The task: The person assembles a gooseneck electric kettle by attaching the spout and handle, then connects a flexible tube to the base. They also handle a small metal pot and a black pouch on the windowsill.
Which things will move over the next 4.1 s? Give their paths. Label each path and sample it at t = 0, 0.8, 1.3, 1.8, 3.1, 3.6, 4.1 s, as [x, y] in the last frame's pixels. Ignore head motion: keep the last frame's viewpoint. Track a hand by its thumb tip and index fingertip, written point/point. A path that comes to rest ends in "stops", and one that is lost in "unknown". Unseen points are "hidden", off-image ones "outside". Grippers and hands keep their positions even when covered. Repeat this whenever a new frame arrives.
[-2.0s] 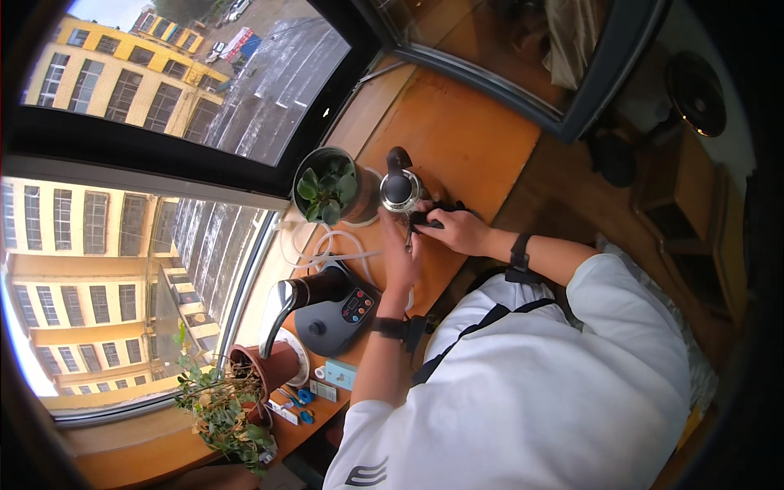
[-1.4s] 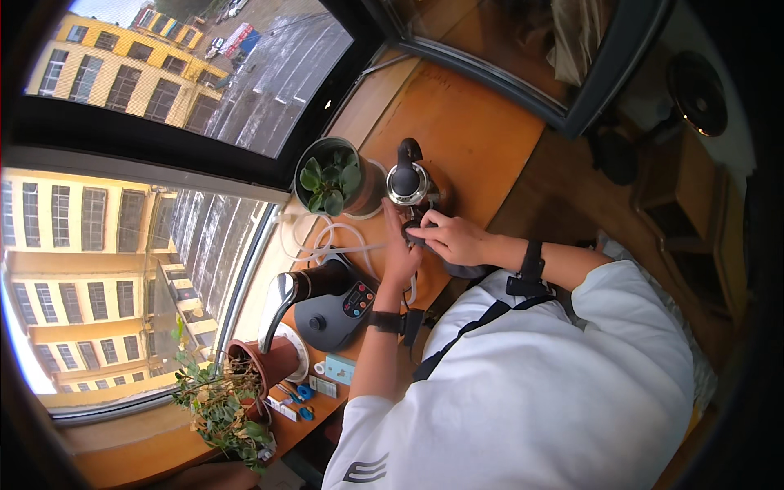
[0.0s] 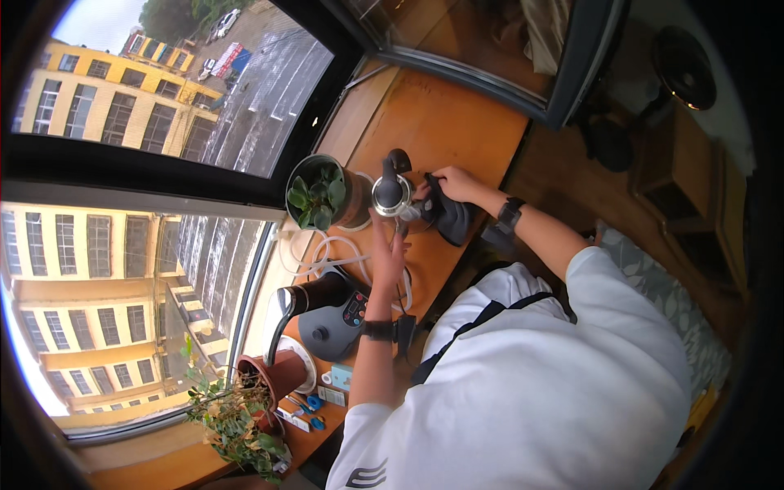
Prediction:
steel gooseneck kettle: [396, 197] [401, 208] [401, 210] stops
dark gray cloth: [447, 213] [451, 223] [471, 226] [470, 232] [435, 190] [452, 207] [453, 219]
left hand: [398, 236]/[370, 210] [392, 247]/[371, 215] [390, 248]/[371, 216] [392, 242]/[372, 214] [389, 252]/[375, 218] stops
right hand: [436, 178]/[424, 173] [436, 189]/[424, 182] [445, 198]/[436, 184] [446, 209]/[428, 187] [429, 178]/[417, 171] [438, 179]/[431, 178] [429, 184]/[424, 175]

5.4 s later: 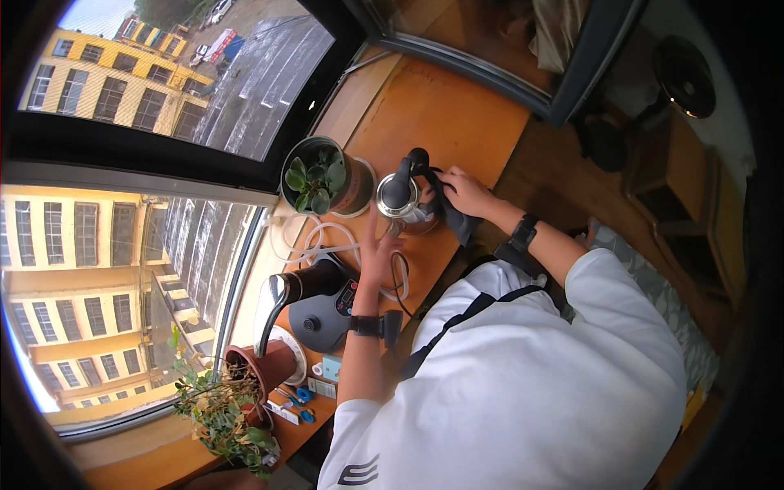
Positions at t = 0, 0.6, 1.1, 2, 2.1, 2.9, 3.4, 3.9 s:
steel gooseneck kettle: [404, 200] [401, 197] [414, 206] [432, 178] stops
dark gray cloth: [454, 214] [445, 217] [468, 210] [468, 227] [492, 232] [474, 201] [480, 204] [479, 191]
left hand: [388, 237]/[372, 204] [390, 234]/[369, 202] [385, 236]/[380, 210] [433, 219]/[422, 203] [436, 217]/[425, 208] [440, 230]/[434, 221] stops
right hand: [441, 189]/[430, 177] [442, 197]/[432, 176] [470, 185]/[459, 168] [466, 239]/[462, 220] [478, 220]/[468, 207] [442, 169]/[430, 159] [435, 184]/[421, 177] [446, 166]/[433, 157]

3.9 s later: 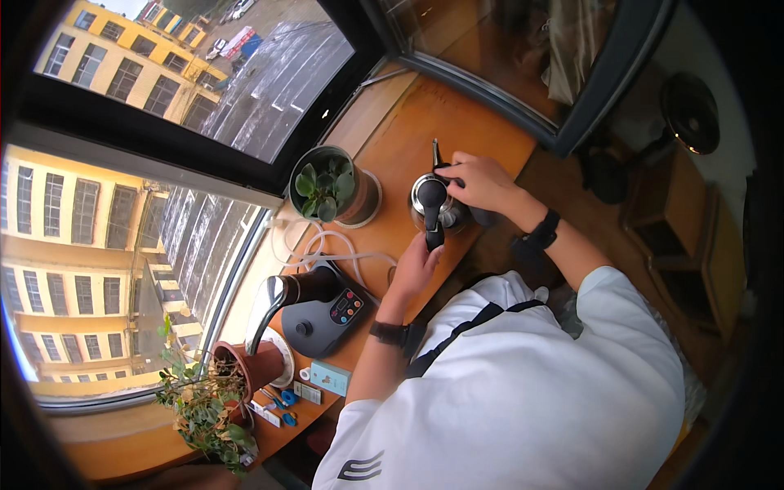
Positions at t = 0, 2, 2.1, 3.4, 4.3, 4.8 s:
steel gooseneck kettle: [435, 201] [417, 206] [417, 206] [414, 205] [426, 237] [344, 350]
dark gray cloth: [481, 214] [470, 220] [468, 220] [461, 238] [483, 237] [469, 230]
left hand: [441, 250]/[435, 243] [420, 252]/[417, 236] [418, 253]/[416, 237] [424, 248]/[417, 230] [415, 281]/[404, 255] [357, 388]/[343, 372]
right hand: [452, 187]/[440, 177] [444, 184]/[430, 175] [440, 186]/[425, 177] [446, 206]/[436, 185] [487, 201]/[478, 189] [467, 199]/[457, 184]

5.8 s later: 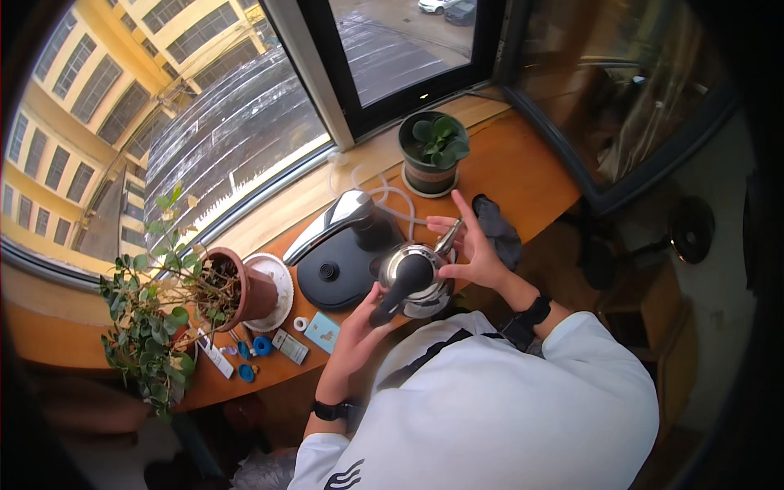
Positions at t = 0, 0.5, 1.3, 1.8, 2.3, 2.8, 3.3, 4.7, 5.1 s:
steel gooseneck kettle: [414, 277] [483, 221] [506, 174] stops
dark gray cloth: [496, 230] [496, 230] [496, 230] [469, 262] [332, 311] [342, 324] [319, 332] [336, 336] [329, 319]
left hand: [389, 330]/[392, 310] [435, 264]/[436, 234] [328, 300]/[304, 285] [331, 288]/[305, 278] [338, 302]/[314, 279] [339, 310]/[322, 280] [337, 306]/[322, 277] stops
right hand: [438, 277]/[455, 193] [529, 191]/[516, 194] [531, 196]/[535, 195] [490, 226]/[492, 208] [393, 289]/[380, 268] [414, 275]/[405, 252] [392, 290]/[379, 266] [368, 259]/[356, 241] [362, 247]/[361, 236]

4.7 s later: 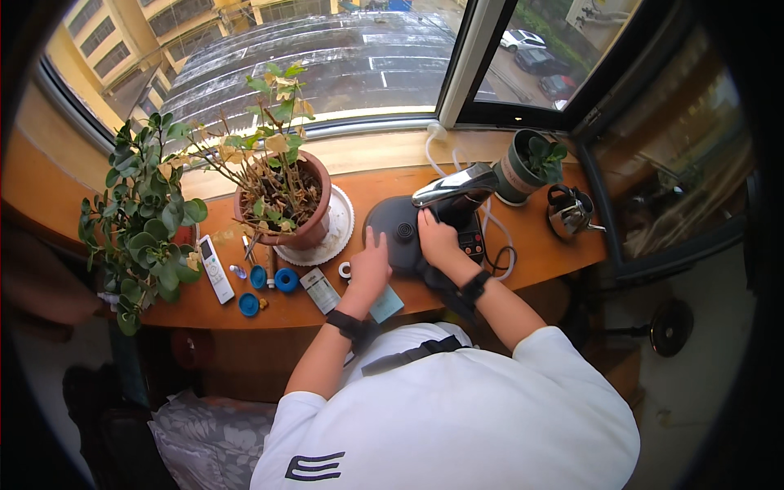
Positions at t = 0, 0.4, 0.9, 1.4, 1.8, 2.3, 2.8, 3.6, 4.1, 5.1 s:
dark gray cloth: [443, 285] [432, 264] [430, 281] [433, 255] [433, 245] [432, 253] [437, 268] [424, 294] [434, 299] [421, 288]
left hand: [384, 267]/[382, 234] [380, 264]/[379, 233] [379, 262]/[382, 233] [373, 263]/[380, 233] [370, 265]/[381, 233] [364, 261]/[363, 221] stops
right hand: [426, 234]/[421, 213] [423, 221]/[425, 210] [428, 245]/[433, 219] [423, 215]/[417, 206] [420, 214]/[409, 205] [407, 217]/[401, 212] [405, 225]/[389, 223] [412, 264]/[398, 250] [425, 273]/[412, 253] [391, 253]/[386, 232]

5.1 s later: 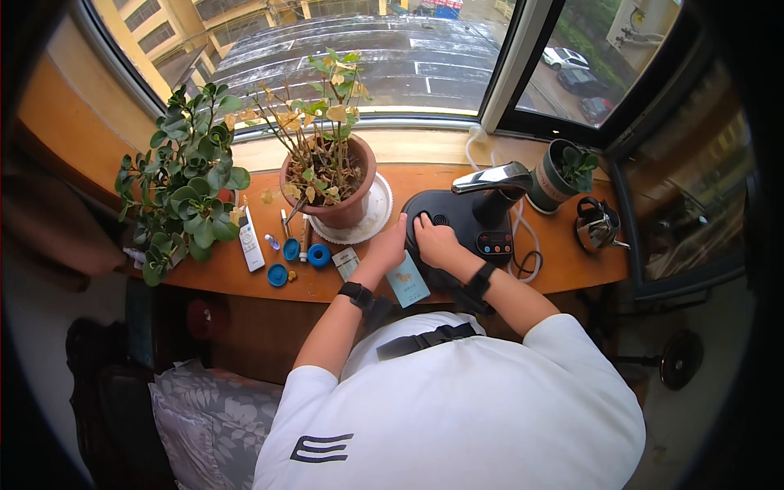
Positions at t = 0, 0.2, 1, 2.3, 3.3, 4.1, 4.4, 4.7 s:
dark gray cloth: [447, 283] [443, 285] [438, 273] [446, 296] [486, 301] [483, 286] [489, 288] [473, 295]
left hand: [395, 247]/[404, 213] [394, 248]/[401, 215] [396, 244]/[402, 214] [406, 269]/[395, 239] [410, 252]/[409, 243] stops
right hand: [423, 245]/[421, 224] [426, 253]/[424, 230] [419, 240]/[416, 226] [437, 273]/[424, 261] [488, 275]/[481, 255] [489, 259]/[486, 235] [498, 262]/[495, 239] [481, 271]/[476, 248]

